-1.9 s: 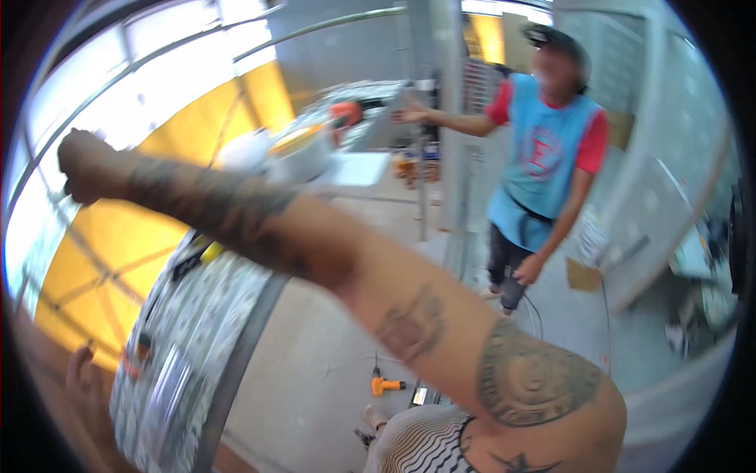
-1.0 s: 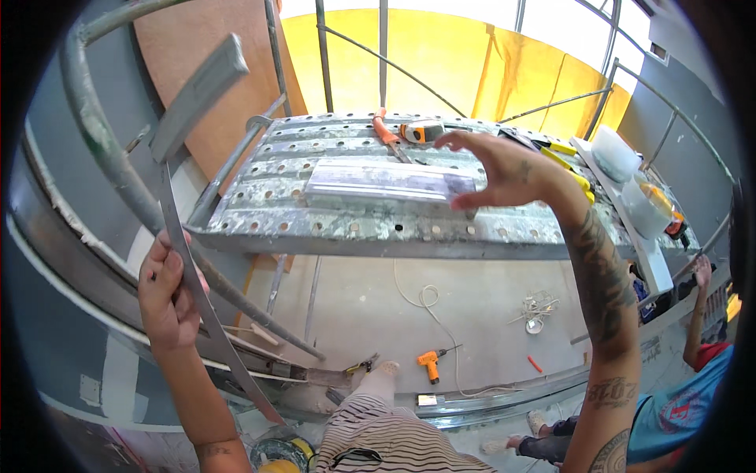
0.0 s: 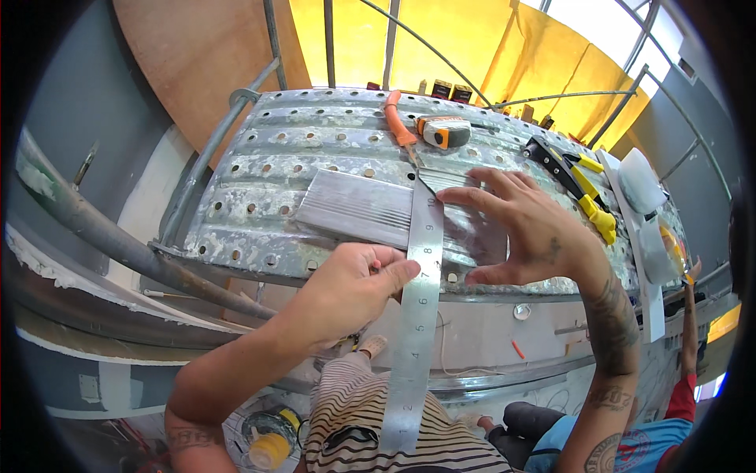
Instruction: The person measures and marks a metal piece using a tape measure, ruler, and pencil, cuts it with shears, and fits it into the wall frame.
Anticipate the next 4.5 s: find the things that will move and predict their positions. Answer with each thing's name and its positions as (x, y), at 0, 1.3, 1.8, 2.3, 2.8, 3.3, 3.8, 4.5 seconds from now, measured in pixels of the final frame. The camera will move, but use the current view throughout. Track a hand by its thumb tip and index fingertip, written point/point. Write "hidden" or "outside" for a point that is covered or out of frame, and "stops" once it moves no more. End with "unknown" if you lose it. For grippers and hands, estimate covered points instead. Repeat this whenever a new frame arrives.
steel try square ruler: (423, 270) (430, 275) (429, 275) (429, 276) (423, 271) (414, 271) (411, 271) (404, 224)
yellow pencil: hidden (394, 314) (392, 312) (392, 312) (327, 327) (398, 174) (363, 203) (301, 258)
left hand: (414, 264)/(416, 276) (415, 273)/(421, 285) (413, 274)/(422, 285) (414, 276)/(423, 287) (362, 258)/(367, 295) (387, 171)/(392, 160) (362, 187)/(370, 186) (283, 261)/(295, 257)
right hand: (476, 281)/(451, 192) (483, 274)/(453, 197) (487, 280)/(450, 199) (487, 281)/(452, 199) (484, 275)/(448, 197) (479, 272)/(450, 203) (477, 272)/(449, 204) (475, 178)/(456, 118)

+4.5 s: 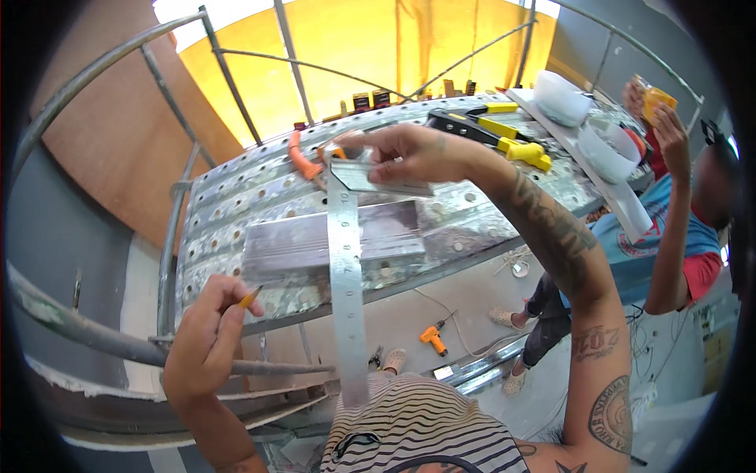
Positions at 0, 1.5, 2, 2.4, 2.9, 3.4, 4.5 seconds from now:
steel try square ruler: (345, 242) (401, 163) (401, 163) (401, 163) (401, 163) (401, 163) hidden
galvanized metal channel piece: (331, 240) (331, 240) (331, 240) (331, 240) (331, 240) (333, 229) (542, 386)
yellow-handled tin snips: (520, 150) (520, 150) (548, 112) (585, 321) (395, 363) (382, 403) (487, 419)
yellow pencil: (249, 299) hidden hidden (248, 212) (248, 212) (248, 212) hidden
left hand: (242, 307)/(250, 300) (521, 150)/(511, 122) (519, 98)/(513, 83) (538, 360)/(535, 333) (404, 407)/(395, 377) (375, 424)/(362, 398) (461, 449)/(479, 412)
right hand: (377, 179)/(341, 137) (489, 389)/(497, 361) (492, 397)/(501, 371) (572, 374)/(582, 310) (462, 385)/(468, 343) (386, 255)/(390, 190) (555, 416)/(559, 393)

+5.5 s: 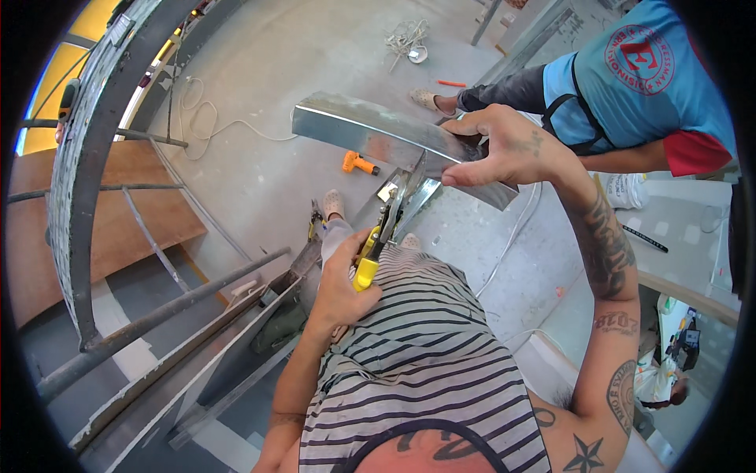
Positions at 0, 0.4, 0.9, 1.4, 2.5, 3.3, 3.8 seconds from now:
galvanized metal channel piece: (404, 142) (398, 145) (387, 148) (370, 162) (368, 139) (341, 148) (330, 153)
yellow-handled tin snips: (385, 227) (382, 229) (371, 224) (273, 158) (343, 232) (350, 227) (346, 225)
left hand: (373, 281)/(371, 229) (366, 275)/(364, 234) (368, 255)/(351, 237) (289, 217)/(308, 167) (341, 270)/(323, 228) (360, 280)/(334, 229) (358, 284)/(326, 228)
right hand: (453, 176)/(449, 140) (444, 184)/(448, 154) (436, 183)/(431, 149) (433, 119)/(383, 111) (407, 170)/(401, 111) (379, 171)/(371, 112) (358, 171)/(355, 117)

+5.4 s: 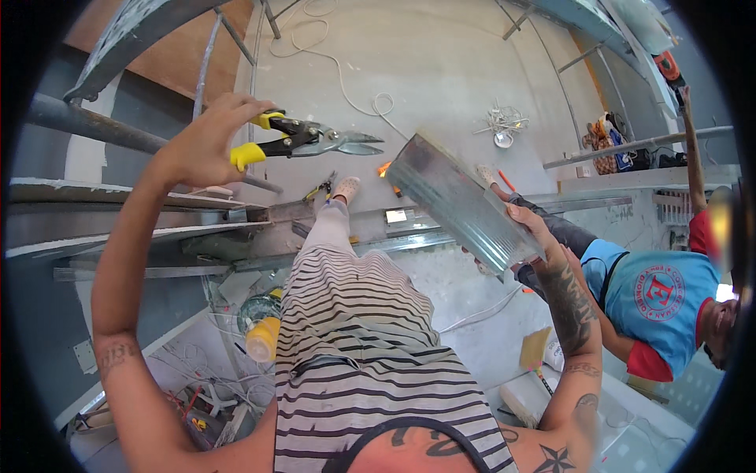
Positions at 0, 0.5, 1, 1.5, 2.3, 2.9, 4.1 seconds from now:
galvanized metal channel piece: (461, 207) (442, 242) (451, 262) (506, 196) (465, 195) (477, 199) (458, 170)
yellow-handled tin snips: (301, 138) (309, 173) (347, 225) (356, 190) (354, 213) (353, 213) hidden
left hand: (239, 167)/(266, 104) (254, 185)/(311, 143) (304, 236)/(344, 224) (320, 221)/(352, 179) (318, 252)/(335, 205) (323, 243)/(338, 196) unknown
right hand: (512, 205)/(474, 203) (505, 240)/(463, 242) (508, 223)/(468, 247) (535, 198)/(482, 188) (468, 230)/(476, 187) (500, 225)/(468, 188) (503, 171)/(473, 157)

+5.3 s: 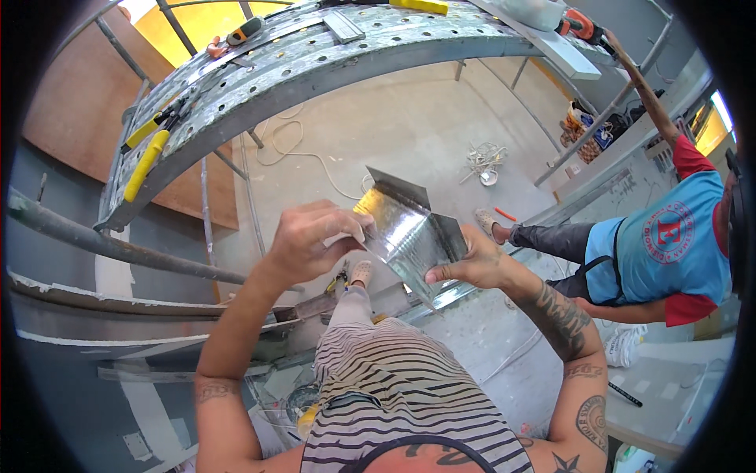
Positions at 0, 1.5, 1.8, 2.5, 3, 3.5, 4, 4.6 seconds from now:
galvanized metal channel piece: (410, 233) (507, 292) (508, 290) (499, 296) (497, 292) (497, 285) (493, 280) (485, 295)
yellow-handled tin snips: (159, 132) (419, 330) (439, 332) (443, 336) (446, 328) (444, 316) (443, 315) (351, 328)
left hand: (360, 243)/(358, 234) (388, 355)/(405, 318) (400, 363)/(421, 332) (411, 367)/(420, 359) (421, 358)/(430, 341) (430, 342)/(429, 327) (428, 335)/(419, 330) (324, 346)/(322, 338)
right hand: (427, 280)/(418, 250) (517, 314)/(517, 297) (520, 312)/(522, 296) (513, 314)/(513, 294) (510, 313)/(509, 295) (511, 303)/(511, 285) (506, 302)/(505, 283) (492, 304)/(492, 290)

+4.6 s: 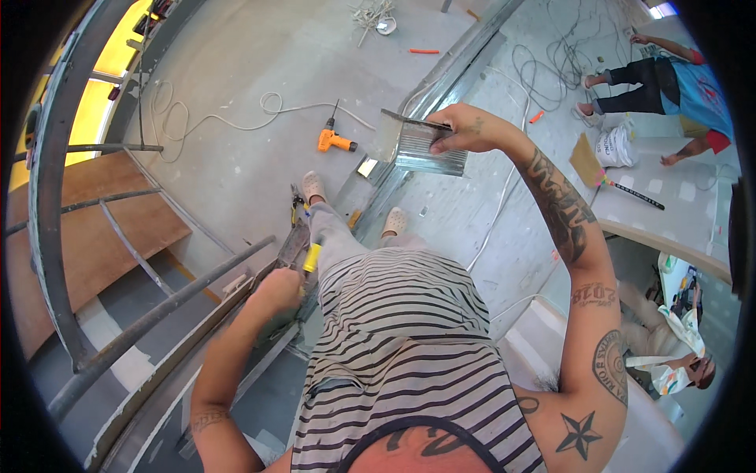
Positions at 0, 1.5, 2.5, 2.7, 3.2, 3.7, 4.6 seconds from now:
galvanized metal channel piece: (423, 144) (404, 169) (395, 169) (397, 166) (388, 174) (376, 180) (400, 209)
yellow-handled tin snips: (311, 258) (360, 92) (350, 99) (352, 99) (364, 120) (364, 150) (301, 158)
left hand: (299, 292)/(292, 286) (352, 45)/(372, 15) (346, 39)/(355, 31) (346, 42)/(357, 34) (363, 84)/(371, 78) (371, 118)/(370, 119) (305, 172)/(309, 167)
right hand: (437, 151)/(431, 134) (419, 173)/(415, 161) (407, 165)/(411, 150) (408, 162)/(410, 148) (397, 168)/(396, 160) (383, 177)/(384, 175) (397, 205)/(398, 209)

